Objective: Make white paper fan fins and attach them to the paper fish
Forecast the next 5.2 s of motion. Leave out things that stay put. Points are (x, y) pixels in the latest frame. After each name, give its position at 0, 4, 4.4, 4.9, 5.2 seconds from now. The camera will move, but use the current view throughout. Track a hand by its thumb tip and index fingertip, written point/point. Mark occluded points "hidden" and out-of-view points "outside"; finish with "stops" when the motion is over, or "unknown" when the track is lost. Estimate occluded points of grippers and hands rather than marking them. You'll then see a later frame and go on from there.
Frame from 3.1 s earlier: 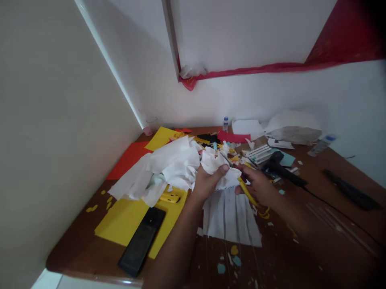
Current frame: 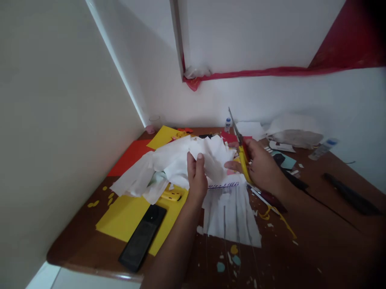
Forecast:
scissors with yellow and red handles: hidden hidden (246, 162) (239, 174) (237, 172)
left hand: (201, 154)/(200, 149) (223, 166)/(218, 159) (221, 165)/(218, 159) (210, 159)/(210, 159) (214, 161)/(212, 159)

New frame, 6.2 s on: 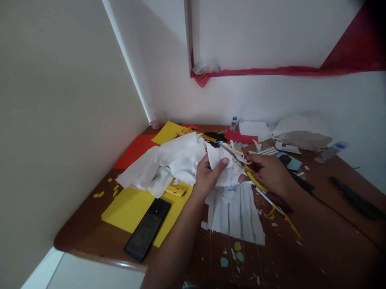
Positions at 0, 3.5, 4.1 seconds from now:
scissors with yellow and red handles: (248, 168) (299, 205) (299, 205)
left hand: (226, 160)/(223, 158) (211, 158)/(205, 163) (211, 157)/(211, 161)
right hand: (238, 172)/(244, 169) (280, 174)/(278, 166) (241, 151)/(240, 150)

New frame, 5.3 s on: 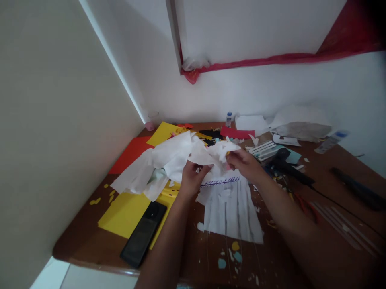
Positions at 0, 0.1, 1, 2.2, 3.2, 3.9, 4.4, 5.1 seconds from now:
purple-striped paper fish with white fins: (218, 172) (218, 172) (217, 172) (220, 170) (226, 166) (220, 173) (215, 176) (217, 170)
left hand: (211, 164)/(208, 162) (215, 165)/(210, 159) (210, 159)/(206, 164) (207, 176)/(204, 164) (223, 178)/(218, 165) (217, 170)/(214, 164) (210, 163)/(207, 165) (213, 164)/(211, 162)
right hand: (226, 157)/(222, 151) (222, 162)/(221, 158) (223, 157)/(223, 163) (252, 173)/(252, 161) (234, 150)/(234, 151) (219, 158)/(222, 158) (216, 160)/(217, 163) (219, 160)/(223, 165)

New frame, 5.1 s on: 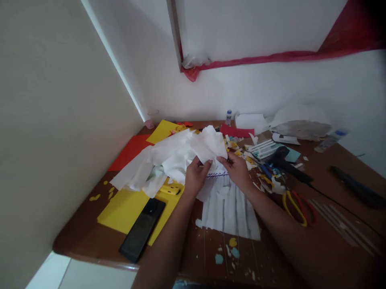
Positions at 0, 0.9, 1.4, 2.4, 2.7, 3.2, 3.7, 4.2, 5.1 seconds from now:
left hand: (211, 161)/(210, 159) (212, 161)/(209, 158) (211, 161)/(208, 157) (211, 166)/(199, 149) (210, 174)/(203, 160) (204, 162)/(195, 153) (206, 166)/(206, 163) (202, 199)/(200, 203) (202, 204)/(202, 208)
right hand: (218, 158)/(222, 163) (219, 159)/(222, 162) (219, 159)/(222, 160) (219, 156)/(218, 155) (232, 150)/(231, 144) (264, 169)/(260, 163) (250, 194)/(250, 196) (256, 198)/(260, 205) (258, 206)/(259, 210)

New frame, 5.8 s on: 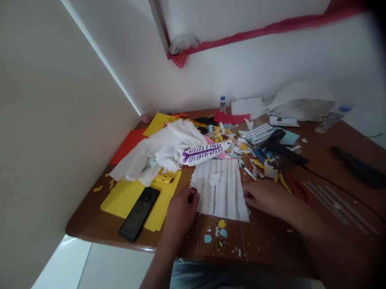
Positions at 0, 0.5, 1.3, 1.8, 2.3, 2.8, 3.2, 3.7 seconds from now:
pleated white paper sheet: (221, 189) (221, 189) (222, 188) (225, 188) (226, 184) (227, 182) (224, 177) (249, 150)
left hand: (196, 195)/(196, 198) (199, 194)/(198, 197) (208, 196)/(209, 197) (218, 199)/(219, 198) (232, 202)/(232, 204) (230, 209)/(228, 204) (213, 200)/(213, 197) (225, 181)/(226, 185)
right hand: (248, 198)/(249, 200) (247, 196)/(249, 198) (245, 199)/(244, 201) (238, 200)/(239, 202) (235, 200)/(237, 200) (236, 199)/(239, 201) (232, 200)/(237, 205) (229, 171)/(231, 180)

